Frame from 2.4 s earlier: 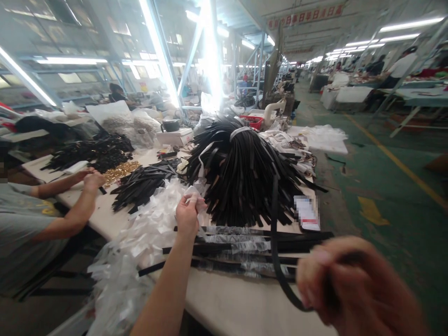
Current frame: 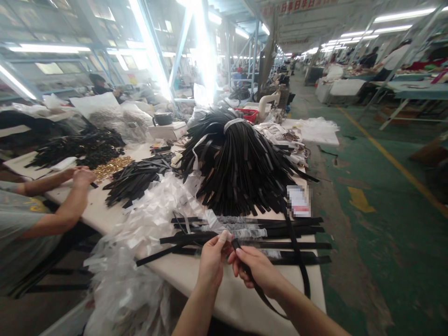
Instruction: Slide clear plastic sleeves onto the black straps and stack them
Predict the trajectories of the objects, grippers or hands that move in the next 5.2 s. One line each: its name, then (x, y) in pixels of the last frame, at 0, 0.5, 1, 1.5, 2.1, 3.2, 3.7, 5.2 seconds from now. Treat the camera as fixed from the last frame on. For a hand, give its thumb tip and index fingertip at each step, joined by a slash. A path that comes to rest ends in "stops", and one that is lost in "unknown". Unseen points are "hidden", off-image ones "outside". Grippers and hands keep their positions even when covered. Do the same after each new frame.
black strap: (298, 313) (297, 316) (296, 314) (257, 265) (248, 264) (248, 271) (240, 279) (246, 259)
clear plastic sleeve: (216, 225) (216, 226) (223, 228) (204, 222) (217, 227) (219, 232) (213, 247) (218, 229)
left hand: (227, 233)/(230, 238) (229, 234)/(233, 237) (236, 240)/(239, 245) (217, 233)/(221, 234) (222, 225)/(230, 232) (231, 238)/(241, 245) (237, 264)/(246, 269) (236, 241)/(242, 243)
right hand: (237, 247)/(232, 261) (237, 246)/(231, 259) (234, 247)/(231, 260) (233, 259)/(235, 272) (234, 253)/(235, 270) (238, 262)/(242, 288) (241, 282)/(230, 287) (244, 258)/(243, 273)

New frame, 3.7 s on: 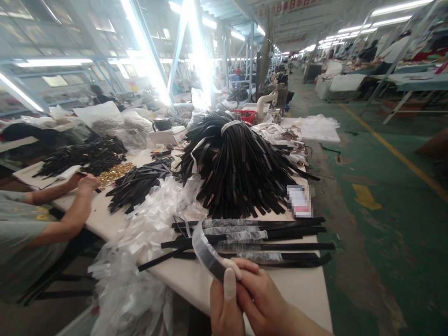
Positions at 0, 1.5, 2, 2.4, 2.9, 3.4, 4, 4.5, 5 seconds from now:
black strap: (234, 285) (243, 263) (242, 254) (244, 250) (233, 254) (235, 237) (238, 249) stops
clear plastic sleeve: (207, 252) (215, 233) (223, 233) (226, 237) (236, 250) (223, 244) (235, 249) stops
black strap: hidden hidden hidden hidden hidden hidden hidden (254, 170) (265, 203)
left hand: (231, 269)/(241, 274) (234, 245)/(240, 246) (218, 226)/(225, 226) (218, 233)/(225, 231) (243, 252)/(241, 263) (238, 243)/(236, 254) (241, 249)/(241, 229) (245, 253)/(243, 234) (191, 206)/(189, 201)
right hand: (236, 288)/(226, 292) (242, 262)/(241, 278) (244, 257)/(245, 272) (251, 257)/(252, 270) (252, 192)/(239, 198) (300, 201)/(290, 200) (277, 192)/(276, 193) (260, 185)/(258, 182) unknown

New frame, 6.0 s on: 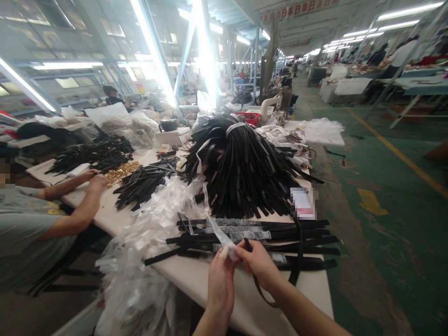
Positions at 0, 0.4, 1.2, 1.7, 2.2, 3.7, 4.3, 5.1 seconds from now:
black strap: (293, 280) (299, 280) (297, 280) (275, 271) (262, 271) (257, 270) (261, 266) (252, 273)
clear plastic sleeve: (222, 236) (222, 233) (226, 229) (212, 227) (220, 233) (224, 234) (224, 234) (225, 230)
left hand: (229, 247)/(231, 245) (230, 235)/(230, 236) (239, 240)/(242, 242) (223, 234)/(226, 236) (229, 243)/(234, 244) (228, 227)/(235, 234) (232, 232)/(240, 237) (238, 233)/(243, 240)
right hand: (233, 246)/(238, 253) (241, 251)/(236, 261) (237, 249)/(238, 262) (235, 257)/(237, 274) (236, 260)/(239, 278) (244, 259)/(243, 277) (250, 259)/(250, 276) (247, 262)/(248, 279)

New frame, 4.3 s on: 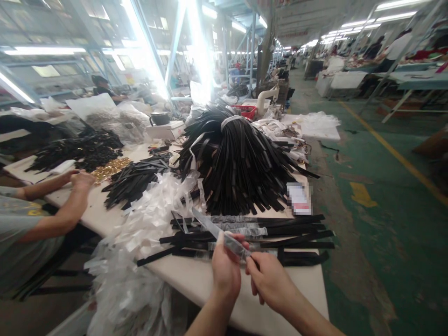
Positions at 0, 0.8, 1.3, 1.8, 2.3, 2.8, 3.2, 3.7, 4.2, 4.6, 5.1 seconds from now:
black strap: (258, 266) (248, 275) (254, 270) (256, 267) (250, 258) (251, 240) (229, 219) (191, 236) (210, 218) (242, 216) (242, 222)
clear plastic sleeve: (219, 233) (220, 229) (220, 238) (224, 239) (226, 237) (233, 233) (214, 214) (192, 235) (206, 224) (238, 217) (233, 222)
left hand: (227, 232)/(235, 236) (233, 233)/(239, 240) (245, 250)/(257, 259) (246, 248)/(254, 253) (235, 238)/(241, 239) (220, 224)/(222, 220) (170, 200)/(177, 193) (231, 185)/(227, 194) (233, 208)/(231, 215) (211, 228)/(219, 221) (211, 232)/(219, 226)
right hand: (246, 259)/(246, 276) (242, 263)/(243, 280) (249, 263)/(251, 285) (251, 262)/(257, 284) (250, 258)/(253, 277) (264, 245)/(268, 259) (267, 233)/(272, 246) (236, 173)/(231, 163) (296, 180)/(295, 189) (326, 202)/(329, 209) (252, 227)/(250, 211)

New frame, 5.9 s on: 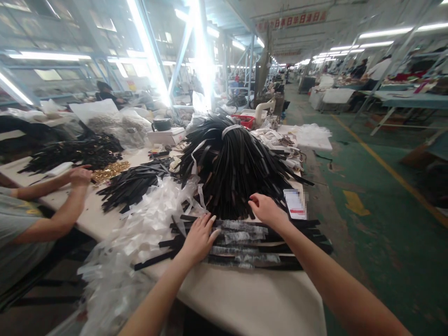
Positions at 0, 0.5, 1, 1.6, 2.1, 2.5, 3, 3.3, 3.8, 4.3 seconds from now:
black strap: hidden (245, 175) (241, 186) (237, 184) (239, 192) (244, 218) (242, 219) (243, 222) (243, 227) (246, 233)
clear plastic sleeve: (201, 194) (201, 194) (200, 198) (207, 199) (214, 205) (211, 204) (210, 205) (213, 204) (214, 200) (221, 205)
left hand: (219, 233)/(217, 218) (223, 239)/(220, 232) (204, 221)/(207, 213) (223, 206)/(226, 204) (229, 210)/(231, 214) (224, 205)/(226, 210) (221, 204)/(222, 207) (229, 209)/(232, 213) (222, 209)/(226, 211) (223, 206)/(234, 210)
right hand: (249, 204)/(250, 201) (247, 195)/(250, 187) (246, 216)/(240, 216) (235, 200)/(234, 206) (231, 215)/(234, 217) (234, 220)/(232, 226) (232, 218)/(230, 226) (229, 217)/(227, 226) (229, 226)/(230, 237) (232, 224)/(232, 235)

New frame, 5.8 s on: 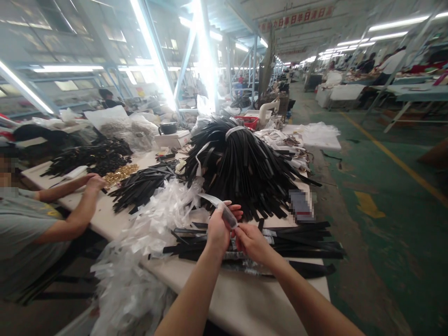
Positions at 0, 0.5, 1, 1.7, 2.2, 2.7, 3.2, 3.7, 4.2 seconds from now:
black strap: (244, 233) (242, 223) (243, 225) (241, 224) (238, 225) (239, 227) (232, 203) (256, 231) (253, 233)
clear plastic sleeve: (221, 206) (223, 201) (227, 206) (224, 206) (224, 208) (242, 213) (222, 216) (246, 232) (247, 233)
left hand: (226, 208)/(235, 209) (231, 210)/(236, 212) (234, 212)/(238, 211) (231, 209)/(233, 209) (234, 215)/(233, 212) (243, 233)/(242, 235) (241, 201)/(238, 205) (215, 240)/(218, 227) (220, 263)/(233, 230)
right hand: (235, 227)/(235, 240) (238, 225)/(238, 237) (241, 225)/(241, 238) (240, 228)/(241, 240) (239, 231)/(238, 240) (243, 180)/(235, 186) (257, 179)/(254, 179) (307, 220)/(311, 218) (277, 260)/(273, 223)

